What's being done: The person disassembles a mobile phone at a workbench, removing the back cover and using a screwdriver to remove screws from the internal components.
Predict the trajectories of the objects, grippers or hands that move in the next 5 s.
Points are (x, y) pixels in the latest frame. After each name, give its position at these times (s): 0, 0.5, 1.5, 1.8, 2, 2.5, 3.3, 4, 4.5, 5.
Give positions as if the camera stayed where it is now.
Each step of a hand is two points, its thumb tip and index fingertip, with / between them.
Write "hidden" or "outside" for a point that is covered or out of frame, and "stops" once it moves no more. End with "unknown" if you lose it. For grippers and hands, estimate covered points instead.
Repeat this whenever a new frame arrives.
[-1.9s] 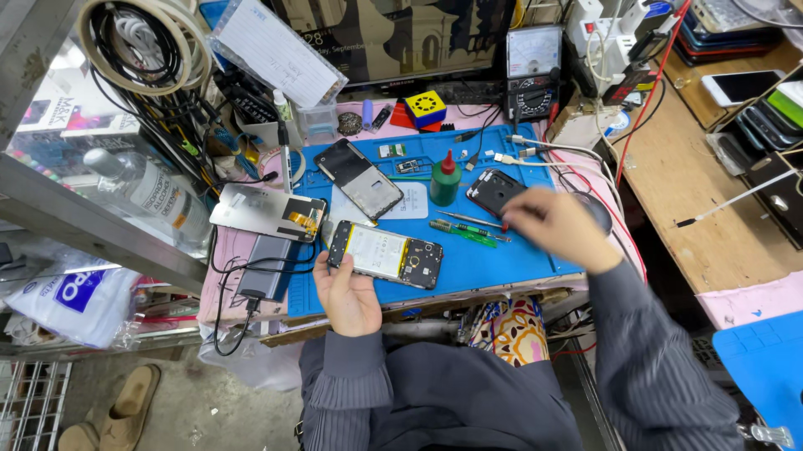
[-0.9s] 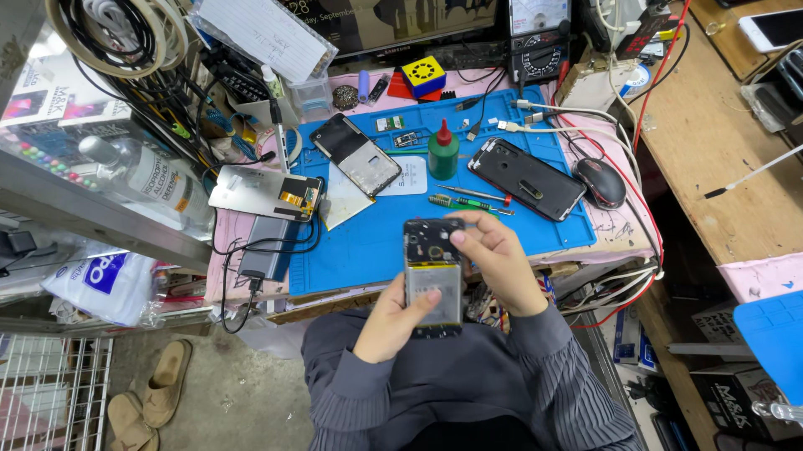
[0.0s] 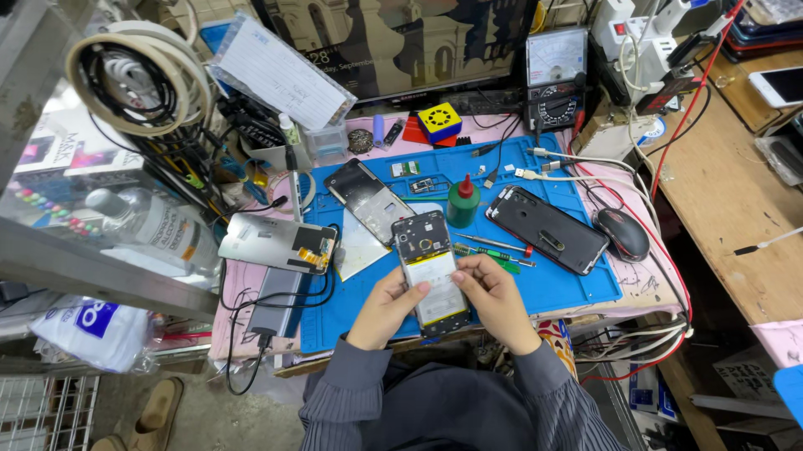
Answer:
opened phone with exposed battery: (430, 273) (425, 282) (440, 295) stops
red-capped precision screwdriver: (496, 243) (496, 243) (496, 243) (496, 243) (496, 243) (496, 243) (499, 242) (445, 253) (435, 249) (433, 251)
left hand: (425, 286)/(434, 266) (418, 285)/(428, 269) (408, 335)/(369, 274) (409, 324)/(384, 268) (409, 327)/(387, 274) (406, 330)/(385, 273) (405, 335)/(391, 267) (407, 336)/(396, 274) (409, 329)/(401, 285) (409, 328)/(400, 284)
right hand: (458, 276)/(454, 271) (462, 278)/(454, 279) (468, 329)/(453, 268) (467, 331)/(454, 270) (468, 329)/(454, 275) (495, 277)/(490, 255) (516, 251)/(521, 241) (447, 248)/(444, 227) (435, 245)/(434, 225) (434, 246)/(431, 227)

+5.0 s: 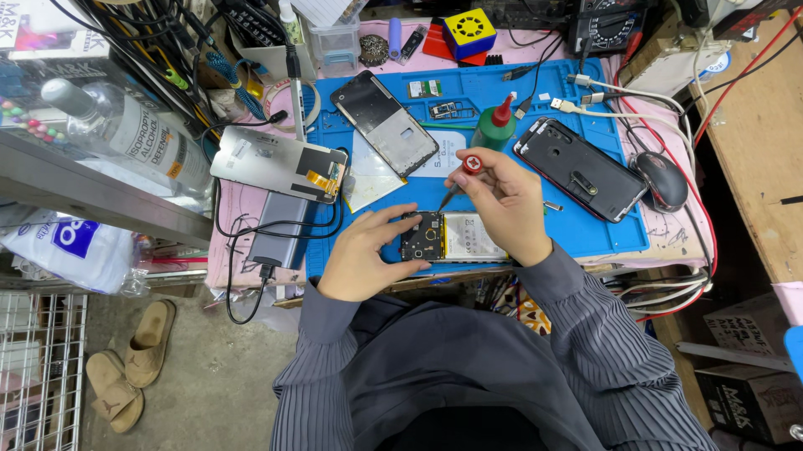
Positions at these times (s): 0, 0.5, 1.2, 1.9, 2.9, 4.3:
opened phone with exposed battery: (455, 237) (449, 238) (453, 239) (459, 245) (459, 245) (471, 245)
red-capped precision screwdriver: (457, 185) (437, 190) (435, 189) (445, 199) (453, 189) (449, 207)
left hand: (424, 268)/(417, 219) (425, 268)/(417, 219) (423, 269)/(417, 221) (445, 199)/(432, 190) (440, 215)/(433, 187) (439, 276)/(421, 209)
right hand: (462, 179)/(459, 157) (431, 191)/(442, 161) (433, 202)/(431, 170) (440, 203)/(437, 173) (452, 196)/(446, 159) (441, 213)/(432, 181)

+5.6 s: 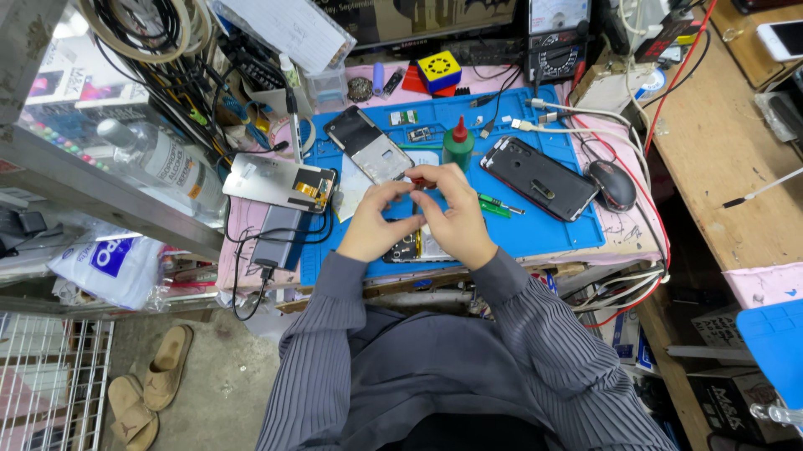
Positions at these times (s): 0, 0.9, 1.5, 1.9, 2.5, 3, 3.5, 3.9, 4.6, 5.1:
red-capped precision screwdriver: (415, 194) (418, 198) (406, 200) (397, 204) (372, 202) (374, 216) (383, 206) (376, 209) (383, 208) (400, 200)
left hand: (416, 223)/(408, 194) (412, 225)/(407, 206) (390, 210)/(394, 201) (376, 234)/(372, 202) (404, 262)/(384, 215) (393, 245)/(382, 211) (402, 218)/(388, 200) (393, 217)/(388, 202) (395, 229)/(389, 212) (391, 262)/(382, 223)
right hand: (417, 197)/(411, 175) (424, 199)/(421, 166) (411, 203)/(413, 171) (403, 207)/(401, 175) (376, 216)/(360, 190) (379, 225)/(364, 209) (384, 217)/(375, 194) (383, 223)/(374, 197) (392, 219)/(378, 186) (401, 213)/(401, 170)

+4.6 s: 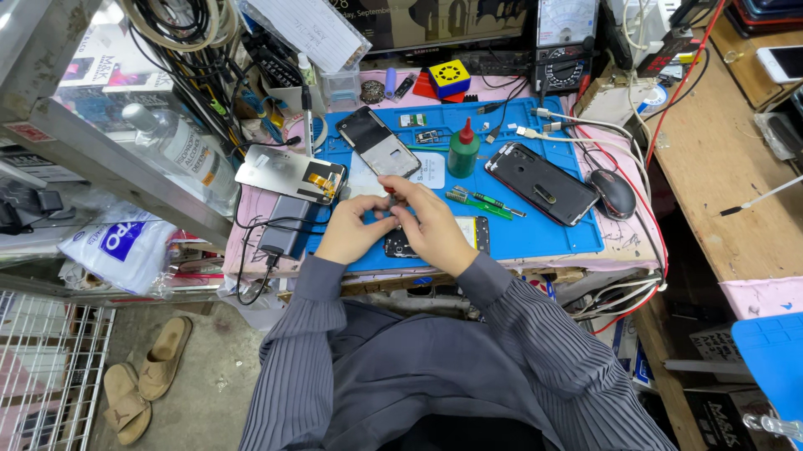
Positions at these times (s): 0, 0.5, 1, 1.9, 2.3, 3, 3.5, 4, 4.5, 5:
red-capped precision screwdriver: (389, 199) (406, 192) (394, 200) (386, 202) (379, 203) (378, 205) (372, 206) (379, 208) (381, 210) (404, 196)
left hand: (398, 223)/(393, 207) (393, 255)/(386, 216) (391, 258)/(381, 226) (391, 258)/(381, 225) (391, 256)/(380, 225) (390, 258)/(381, 227) (392, 220)/(379, 213) (394, 224)/(383, 217) (394, 229)/(378, 218) (386, 242)/(385, 231)
right hand: (396, 211)/(385, 178) (405, 205)/(408, 164) (395, 214)/(393, 175) (387, 214)/(375, 186) (382, 213)/(370, 189) (385, 219)/(372, 190) (380, 214)/(368, 195) (385, 220)/(374, 193) (390, 219)/(374, 193) (403, 205)/(403, 171)

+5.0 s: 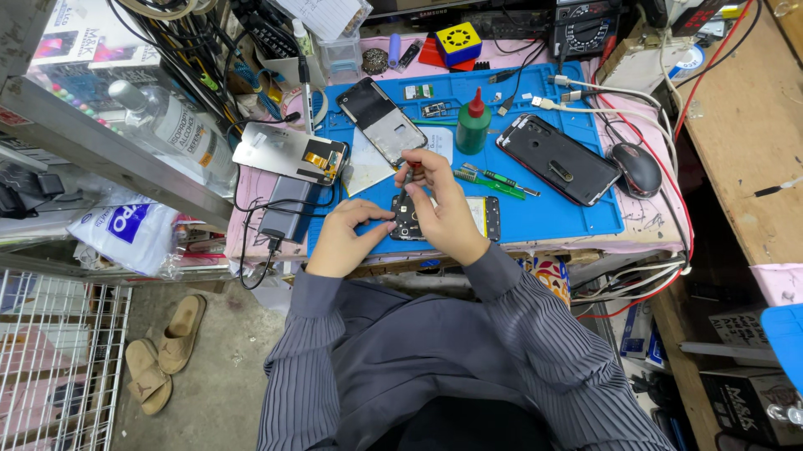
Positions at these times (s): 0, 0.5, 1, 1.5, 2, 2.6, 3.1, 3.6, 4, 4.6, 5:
red-capped precision screwdriver: (409, 180) (401, 180) (396, 179) (395, 178) (398, 177) (396, 181) (388, 179) (375, 177) (383, 169) (383, 174) (389, 177)
left hand: (391, 229)/(390, 217) (388, 222)/(386, 218) (387, 220)/(386, 211) (400, 201)/(395, 188) (384, 209)/(385, 190) (390, 215)/(388, 195) (390, 217)/(384, 200) (389, 201)/(387, 181) (395, 196)/(385, 175) (391, 199)/(386, 189) (394, 200)/(387, 190)
right hand: (409, 190)/(407, 154) (407, 185)/(398, 152) (394, 193)/(386, 158) (398, 188)/(385, 159) (403, 180)/(401, 144) (404, 178)/(401, 143) (390, 187)/(379, 159) (383, 186)/(363, 161) (386, 180)/(369, 154) (389, 186)/(369, 160) (394, 185)/(378, 156)

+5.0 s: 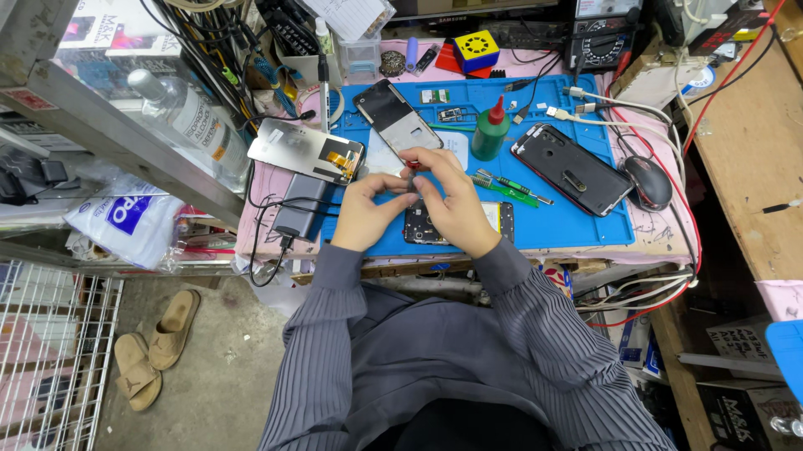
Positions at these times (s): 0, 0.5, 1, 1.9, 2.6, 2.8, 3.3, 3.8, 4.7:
red-capped precision screwdriver: (413, 177) (423, 172) (425, 173) (408, 169) (403, 170) (407, 171) (402, 175) (423, 176) (428, 192)
left hand: (412, 201)/(405, 191) (411, 206)/(409, 191) (401, 205)/(408, 185) (407, 210)/(404, 181) (417, 196)/(405, 177) (412, 187)/(406, 180) (420, 189)/(406, 176) (404, 200)/(404, 186) (412, 241)/(404, 205)
right hand: (417, 186)/(404, 155) (429, 174)/(431, 136) (431, 171)/(433, 134) (414, 178)/(401, 149) (411, 179)/(401, 155) (413, 182)/(402, 154) (409, 183)/(399, 159) (431, 173)/(430, 143) (434, 195)/(428, 169)

